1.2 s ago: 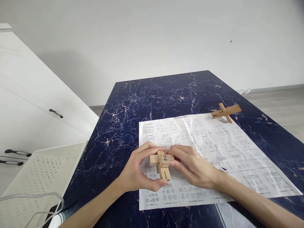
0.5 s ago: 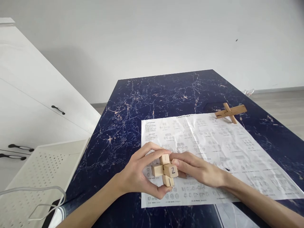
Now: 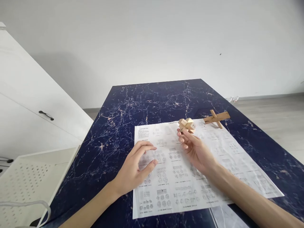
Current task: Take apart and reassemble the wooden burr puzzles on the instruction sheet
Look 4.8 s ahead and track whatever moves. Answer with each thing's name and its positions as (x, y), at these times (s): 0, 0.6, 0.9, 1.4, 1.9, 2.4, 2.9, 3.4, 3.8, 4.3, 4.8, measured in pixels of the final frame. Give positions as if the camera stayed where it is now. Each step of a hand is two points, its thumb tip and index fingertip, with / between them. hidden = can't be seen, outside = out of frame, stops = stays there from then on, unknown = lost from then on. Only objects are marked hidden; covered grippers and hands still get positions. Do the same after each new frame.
six-piece wooden burr puzzle: (186, 126) (210, 125) stops
left hand: (155, 161)/(157, 151) (156, 162)/(159, 156) (152, 156)/(155, 154) (139, 140)/(140, 143) (139, 141)/(140, 143) (139, 141)/(140, 143) (140, 142)/(141, 145) (140, 142)/(141, 146) (141, 144)/(142, 148) (137, 148)/(136, 153) (129, 144)/(123, 154)
right hand: (183, 129)/(181, 131) (198, 124)/(196, 128) (182, 130)/(182, 138) (171, 138)/(173, 146) (168, 144)/(176, 152) (167, 146)/(180, 152) (167, 148)/(179, 153) stops

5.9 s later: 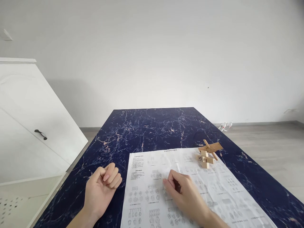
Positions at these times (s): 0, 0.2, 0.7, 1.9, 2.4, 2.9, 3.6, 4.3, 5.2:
slotted wooden slat marked 1: (210, 149) (210, 149) (208, 145) (216, 144) (189, 171) (159, 224) (152, 204) (151, 207) (149, 210)
slotted wooden slat marked 2: hidden hidden hidden hidden hidden (158, 208) (158, 200) (158, 201) (155, 203)
slotted wooden slat marked 3: (212, 148) (212, 148) (212, 148) (213, 143) (183, 170) (148, 221) (146, 208) (146, 205) (147, 205)
left hand: (110, 167)/(100, 182) (113, 165)/(102, 181) (117, 168)/(107, 182) (121, 168)/(110, 183) (133, 178)/(125, 192) outside/(155, 189) (147, 215)/(152, 181) outside/(153, 178) outside/(151, 180)
right hand: (166, 181)/(178, 190) (172, 173)/(182, 185) (203, 146)/(206, 138) (225, 140)/(222, 139) (193, 159)/(186, 156) (159, 211)/(151, 207) (161, 202)/(158, 201) (161, 203)/(158, 204) (162, 204)/(161, 208)

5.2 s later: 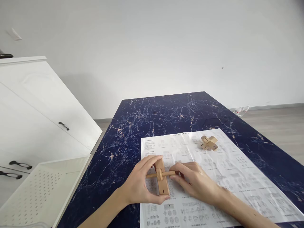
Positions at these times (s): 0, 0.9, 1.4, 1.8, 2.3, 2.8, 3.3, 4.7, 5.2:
slotted wooden slat marked 1: (162, 178) (162, 178) (162, 177) (163, 176) (163, 177) (162, 177) (160, 171) (166, 171) (165, 172)
slotted wooden slat marked 2: (166, 174) (165, 174) (165, 171) (163, 170) (162, 170) (162, 170) (160, 160) (163, 165) (163, 165)
slotted wooden slat marked 3: (160, 175) (160, 174) (160, 170) (160, 167) (160, 167) (159, 165) (154, 171) (161, 180) (161, 181)
left hand: (166, 201)/(162, 157) (165, 200)/(164, 158) (167, 198)/(164, 158) (169, 193)/(164, 158) (168, 191)/(165, 163) (169, 189)/(165, 161) (155, 186)/(160, 151) (165, 207)/(164, 154) (166, 199)/(168, 164)
right hand: (172, 174)/(172, 177) (172, 175)/(173, 178) (172, 173)/(175, 177) (171, 172)/(174, 177) (171, 171)/(178, 177) (170, 171)/(176, 178) (170, 174)/(168, 178) (172, 176)/(182, 188) (173, 177)/(180, 188)

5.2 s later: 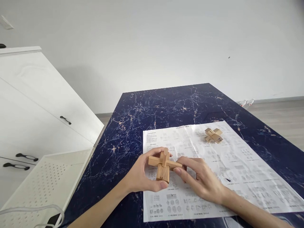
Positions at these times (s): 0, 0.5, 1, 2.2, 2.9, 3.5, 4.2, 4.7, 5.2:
slotted wooden slat marked 1: (167, 163) (167, 163) (168, 162) (164, 166) (162, 168) (164, 166) (170, 148) (169, 149) (168, 152)
slotted wooden slat marked 2: (165, 157) (165, 157) (165, 158) (168, 162) (168, 164) (166, 162) (143, 140) (146, 141) (146, 144)
slotted wooden slat marked 3: (163, 172) (163, 170) (165, 171) (166, 177) (165, 175) (166, 172) (171, 150) (169, 151) (167, 154)
left hand: (168, 190)/(170, 155) (169, 190)/(170, 153) (173, 191)/(169, 150) (175, 196)/(169, 155) (173, 191)/(165, 150) (172, 189)/(169, 161) (144, 141)/(147, 145) (145, 142)/(146, 144) (147, 143)/(149, 144)
right hand: (176, 169)/(182, 179) (176, 168)/(180, 177) (175, 167)/(181, 175) (174, 168)/(174, 171) (175, 173)/(176, 176) (175, 167)/(174, 170) (180, 153)/(182, 162) (179, 154)/(181, 163) (177, 158)/(179, 166)

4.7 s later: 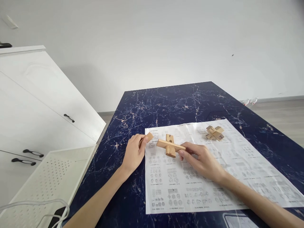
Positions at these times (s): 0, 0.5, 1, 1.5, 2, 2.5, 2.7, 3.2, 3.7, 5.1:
slotted wooden slat marked 1: (171, 146) (169, 148) (167, 154) (167, 156) (165, 159) (165, 160) (165, 160) (164, 159) (165, 159) (163, 170)
slotted wooden slat marked 3: (171, 148) (169, 150) (167, 155) (166, 157) (165, 160) (164, 154) (165, 150) (165, 150) (165, 147) (160, 156)
left hand: (147, 138)/(148, 141) (149, 139)/(151, 141) (148, 140)/(149, 138) (156, 160)/(158, 137) (170, 181)/(171, 149) (168, 171)/(171, 156) (168, 167)/(170, 158) (166, 165)/(169, 159) (166, 162)/(170, 159) (163, 149)/(164, 147)
right hand: (180, 150)/(182, 159) (179, 153)/(181, 162) (177, 157)/(178, 163) (177, 159)/(177, 163) (176, 162)/(177, 167) (174, 165)/(178, 169) (173, 166)/(180, 173) (173, 164)/(179, 171) (173, 164)/(180, 172) (174, 173)/(174, 175)

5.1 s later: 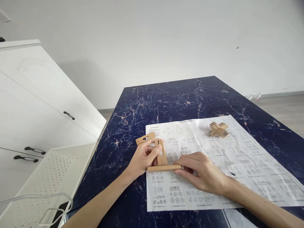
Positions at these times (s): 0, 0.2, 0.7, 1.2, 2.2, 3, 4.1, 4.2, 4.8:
slotted wooden slat marked 1: (164, 168) (164, 169) (164, 172) (164, 170) (164, 172) (164, 165) (172, 168) (172, 170) (171, 176)
slotted wooden slat marked 3: (161, 154) (161, 154) (162, 156) (161, 155) (161, 156) (147, 146) (168, 155) stops
left hand: (164, 146)/(165, 144) (165, 147)/(166, 144) (163, 147)/(167, 146) (164, 148)/(166, 158) (163, 148)/(165, 158) (149, 135)/(151, 148) (178, 179)/(163, 171) (179, 182)/(163, 172) (178, 183)/(169, 164)
right hand: (176, 171)/(175, 173) (176, 172)/(176, 174) (176, 174)/(175, 176) (176, 171)/(175, 174) (176, 176)/(173, 175) (177, 169)/(180, 174) (179, 151)/(183, 158) (180, 149)/(184, 157) (179, 152)/(183, 160)

